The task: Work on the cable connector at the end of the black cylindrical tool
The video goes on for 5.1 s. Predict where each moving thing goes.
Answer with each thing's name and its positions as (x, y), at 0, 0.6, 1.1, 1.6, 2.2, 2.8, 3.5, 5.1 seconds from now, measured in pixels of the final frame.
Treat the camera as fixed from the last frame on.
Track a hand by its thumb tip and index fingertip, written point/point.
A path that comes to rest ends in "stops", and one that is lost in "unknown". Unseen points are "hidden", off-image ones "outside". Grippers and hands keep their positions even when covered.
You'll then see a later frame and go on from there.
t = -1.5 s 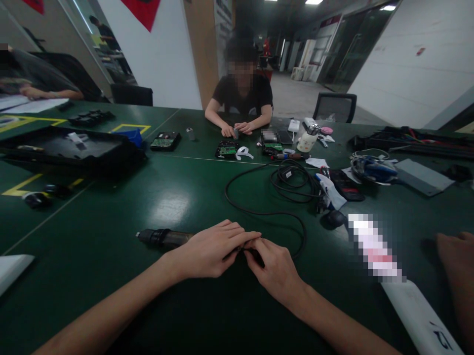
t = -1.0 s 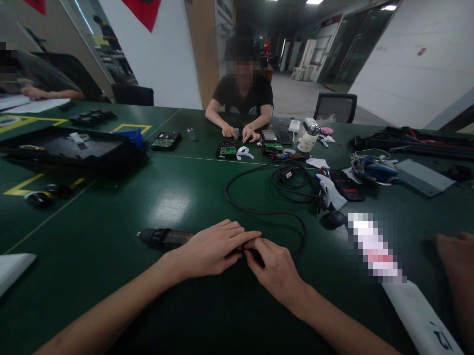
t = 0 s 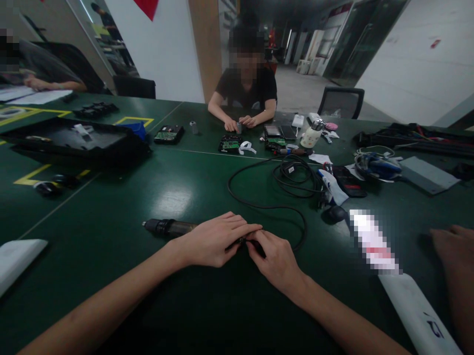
left hand: (241, 245)/(262, 227) (241, 245)/(263, 227) (243, 245)/(262, 227) (242, 244)/(262, 228) (241, 244)/(261, 229) (244, 247)/(252, 235) (241, 243)/(239, 240) unknown

